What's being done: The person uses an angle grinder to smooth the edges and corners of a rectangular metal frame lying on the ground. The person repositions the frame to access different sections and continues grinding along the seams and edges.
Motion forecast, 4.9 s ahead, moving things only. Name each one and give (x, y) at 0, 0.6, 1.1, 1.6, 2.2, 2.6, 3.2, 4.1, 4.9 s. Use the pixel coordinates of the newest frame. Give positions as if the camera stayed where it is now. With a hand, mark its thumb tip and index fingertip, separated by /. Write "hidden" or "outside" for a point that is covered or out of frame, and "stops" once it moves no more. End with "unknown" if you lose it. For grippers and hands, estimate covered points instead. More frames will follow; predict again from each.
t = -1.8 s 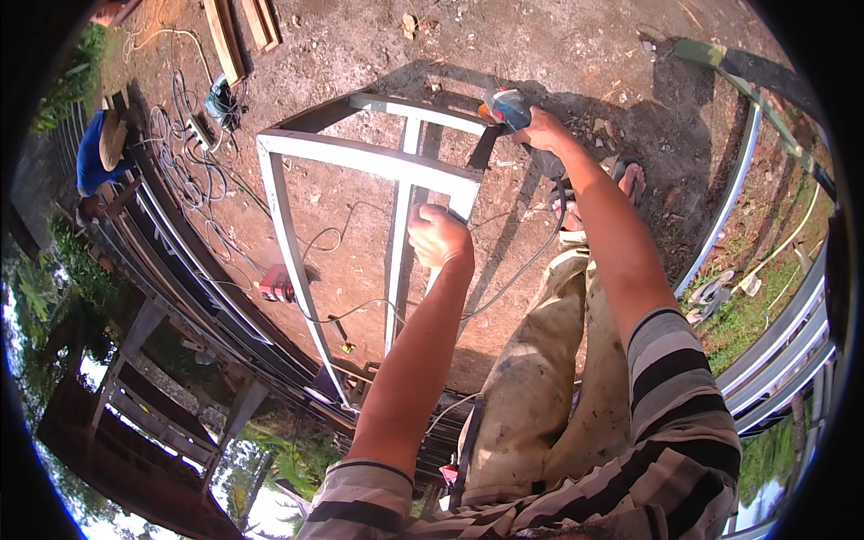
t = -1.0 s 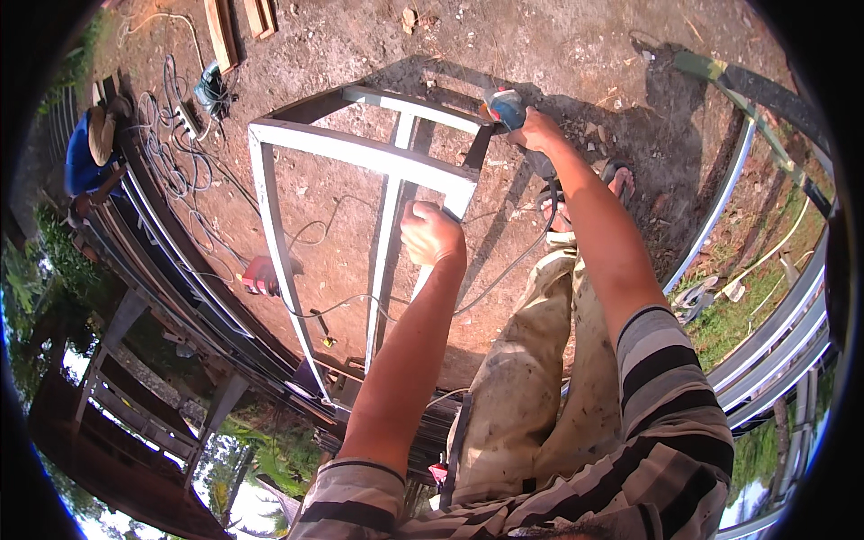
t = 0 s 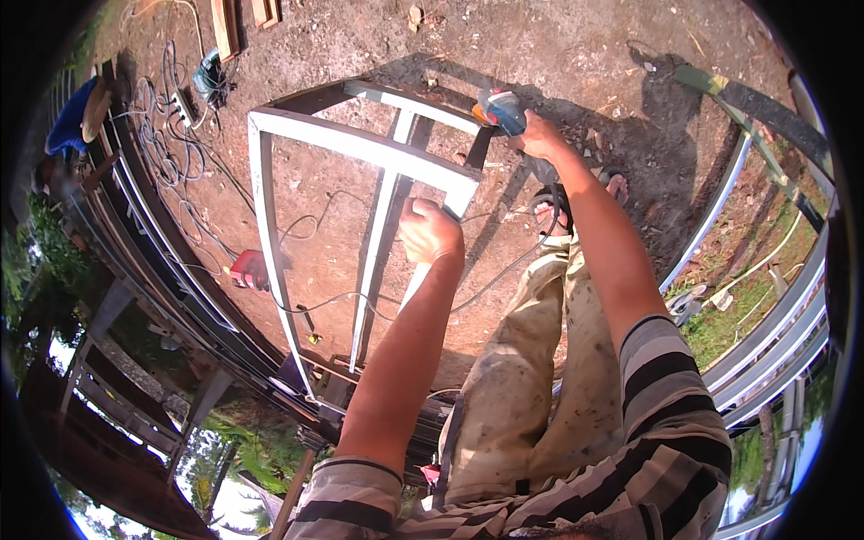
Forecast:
blue angle grinder: (512, 119) (510, 119) (513, 122) (518, 101) (344, 72) (336, 73) (328, 61) (343, 58) (368, 80)
rectangular metal frame: (354, 211) (355, 207) (358, 208) (370, 230) (371, 229) (366, 230) (372, 244) stops
left hand: (416, 201)/(431, 213) (419, 201)/(429, 208) (422, 202)/(438, 207) (441, 197)/(451, 202) (456, 204)/(465, 208) (444, 207)/(454, 197) (503, 252)/(511, 241) (573, 63)/(538, 95) (560, 72)/(528, 87)
right hand: (510, 142)/(526, 120) (509, 143)/(527, 121) (513, 146)/(528, 125) (515, 129)/(525, 110) (344, 99)/(361, 69) (335, 100)/(350, 78) (327, 84)/(337, 64) (337, 75)/(362, 46) (356, 100)/(387, 73)

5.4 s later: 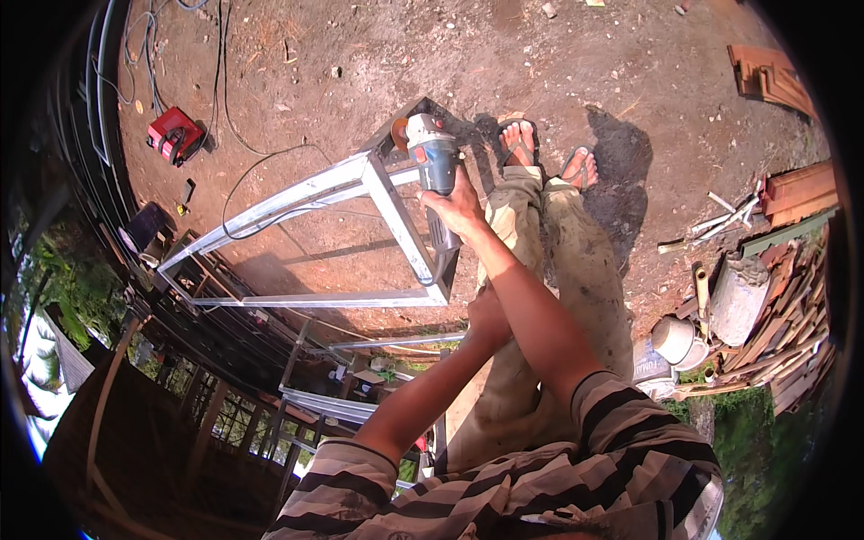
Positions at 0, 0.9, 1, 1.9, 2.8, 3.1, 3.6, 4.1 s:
blue angle grinder: (436, 165) (449, 134) (445, 133) (450, 129) (451, 138) (449, 126) (456, 127) (456, 128)
left hand: (525, 309)/(508, 292) (530, 300)/(508, 274) (526, 297)/(509, 279) (529, 298)/(511, 273) (537, 298)/(515, 272) (543, 297)/(520, 274) (538, 294)/(521, 269) (537, 289)/(517, 265)
right hand: (420, 195)/(449, 170) (433, 149)/(453, 145) (428, 148)/(446, 145) (433, 141)/(440, 145) (434, 150)/(441, 155) (434, 140)/(443, 142) stops

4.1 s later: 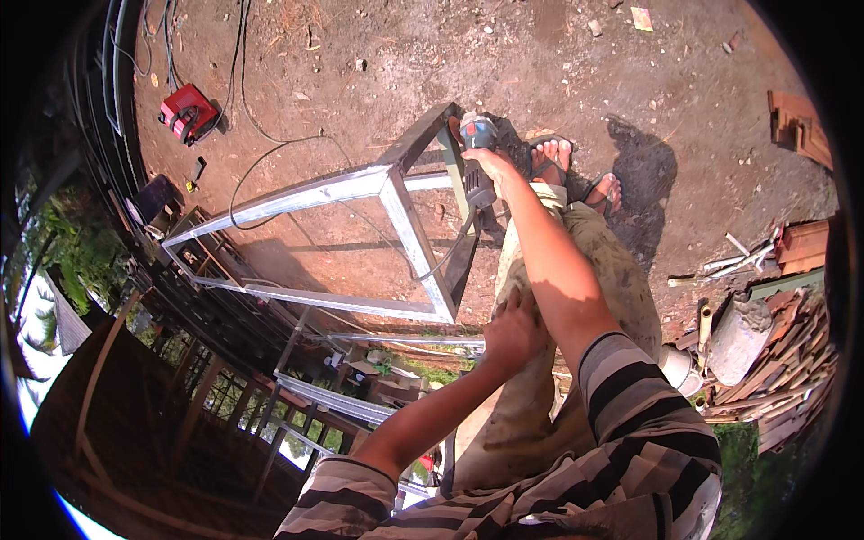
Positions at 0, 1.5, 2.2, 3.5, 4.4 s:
blue angle grinder: (478, 139) (473, 152) (477, 151) (476, 142) (444, 114)
left hand: (544, 319)/(527, 291) (549, 330)/(536, 300) (549, 328)/(530, 296) (550, 319)/(530, 286) (578, 275)/(563, 257)
right hand: (459, 153)/(466, 157) (452, 167)/(462, 166) (457, 168)/(467, 165) (462, 160)/(473, 159) (443, 151)/(460, 120)

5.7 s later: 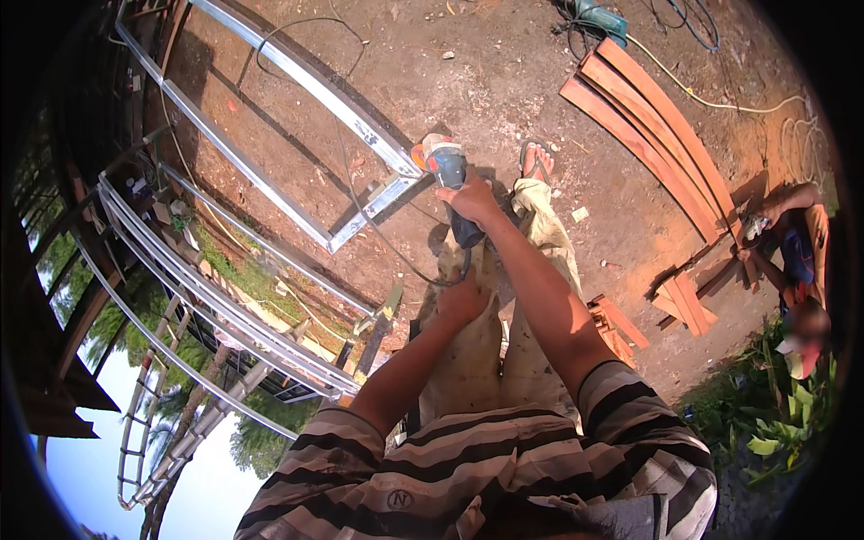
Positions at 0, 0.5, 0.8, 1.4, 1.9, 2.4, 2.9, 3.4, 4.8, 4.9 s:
left hand: (489, 290)/(469, 267) (513, 290)/(494, 272) (504, 285)/(497, 275) (504, 279)/(497, 276) (506, 280)/(499, 276) (505, 280)/(498, 276) stops

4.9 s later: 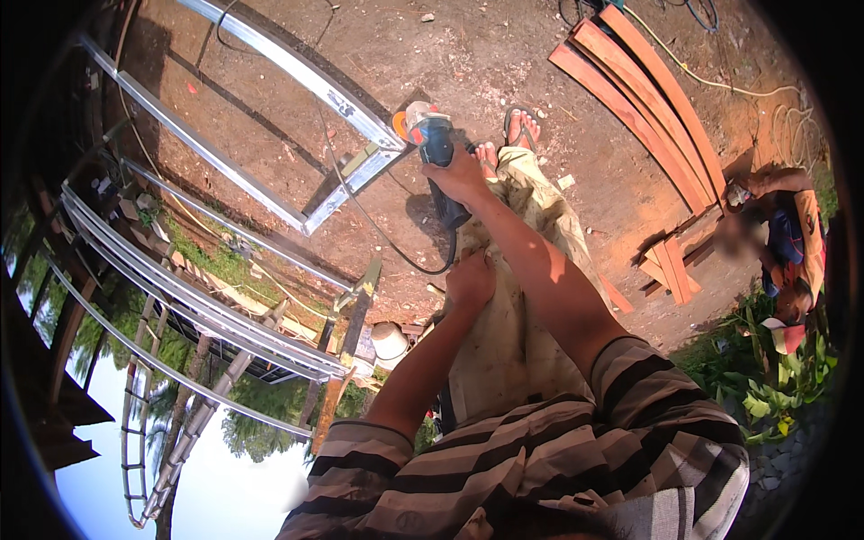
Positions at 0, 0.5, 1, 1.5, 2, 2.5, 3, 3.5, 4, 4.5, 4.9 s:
left hand: (487, 259)/(481, 254) (484, 258)/(477, 252) (484, 256)/(478, 251) (485, 256)/(478, 255) (486, 257)/(481, 254) (485, 257)/(479, 253) (468, 248)/(462, 238) (434, 182)/(458, 195) (446, 165)/(446, 167) (438, 170)/(445, 171) (434, 170)/(442, 171)

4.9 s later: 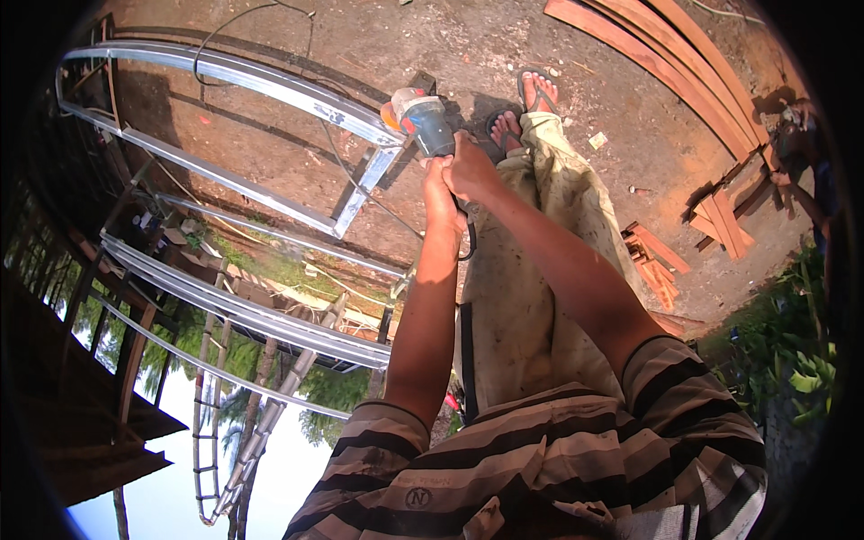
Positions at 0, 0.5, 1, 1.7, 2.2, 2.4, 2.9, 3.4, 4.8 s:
blue angle grinder: (429, 130) (427, 127) (426, 126) (424, 127) (429, 128) (428, 129) (427, 129) (430, 130) (446, 139)
right hand: (443, 158)/(457, 144) (435, 161)/(455, 145) (437, 159)/(454, 141) (433, 160)/(453, 143) (441, 159)/(457, 147) (440, 161)/(456, 145) (439, 164)/(456, 146) (442, 163)/(459, 146) (453, 174)/(474, 160)

